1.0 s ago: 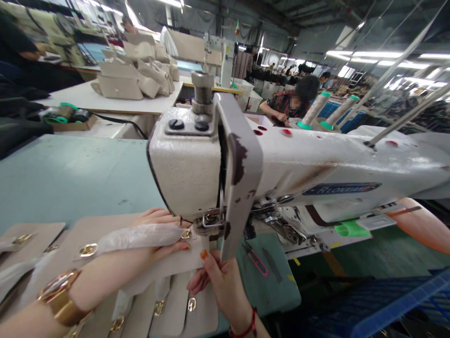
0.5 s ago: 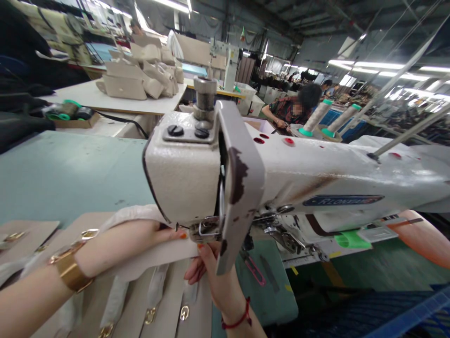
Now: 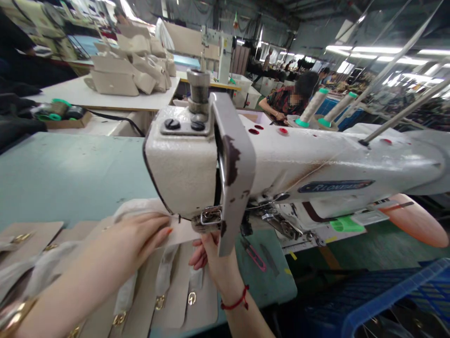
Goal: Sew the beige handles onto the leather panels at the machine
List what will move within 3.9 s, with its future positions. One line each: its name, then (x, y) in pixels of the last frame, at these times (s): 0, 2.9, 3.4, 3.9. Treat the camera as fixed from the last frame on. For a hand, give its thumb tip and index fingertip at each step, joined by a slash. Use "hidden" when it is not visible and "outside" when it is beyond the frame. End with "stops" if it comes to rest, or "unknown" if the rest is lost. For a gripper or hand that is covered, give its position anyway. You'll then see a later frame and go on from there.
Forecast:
beige leather panel with wrapped handle: (151, 228) (149, 286) (194, 293) (187, 307)
right hand: (204, 225)/(194, 245) (192, 233)/(186, 252) (202, 240)/(211, 252) (206, 278)/(208, 294)

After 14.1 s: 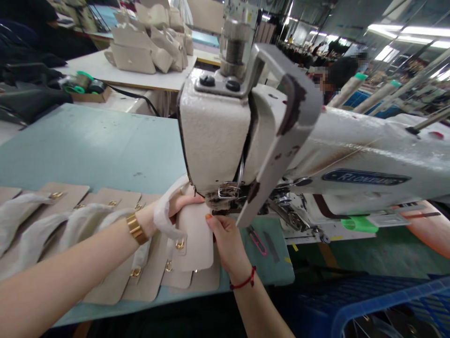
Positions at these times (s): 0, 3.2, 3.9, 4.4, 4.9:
beige leather panel with wrapped handle: (188, 225) (205, 226) (199, 225) (190, 220) (187, 221)
left hand: (207, 198)/(210, 198) (213, 210)/(209, 201) unknown

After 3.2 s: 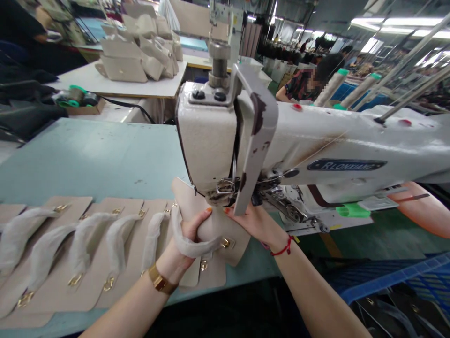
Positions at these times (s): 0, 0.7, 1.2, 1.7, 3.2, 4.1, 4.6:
beige leather panel with wrapped handle: (207, 225) (202, 224) (192, 220) (190, 222) (190, 218) (188, 210) (184, 205)

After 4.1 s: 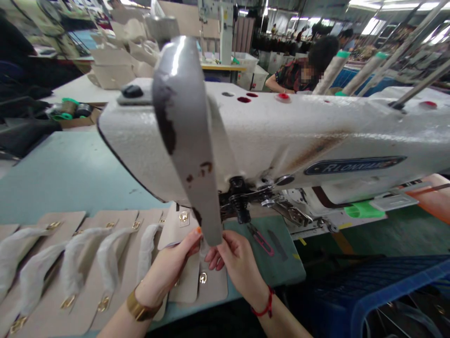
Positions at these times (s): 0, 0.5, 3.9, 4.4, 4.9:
beige leather panel with wrapped handle: (179, 221) (177, 215) (147, 237) (147, 225) (158, 212)
left hand: (203, 228)/(204, 241) (199, 218)/(197, 227) unknown
right hand: (215, 234)/(210, 250) (231, 258)/(226, 268) (208, 235)/(201, 257) (208, 221)/(201, 239) (205, 213)/(198, 231)

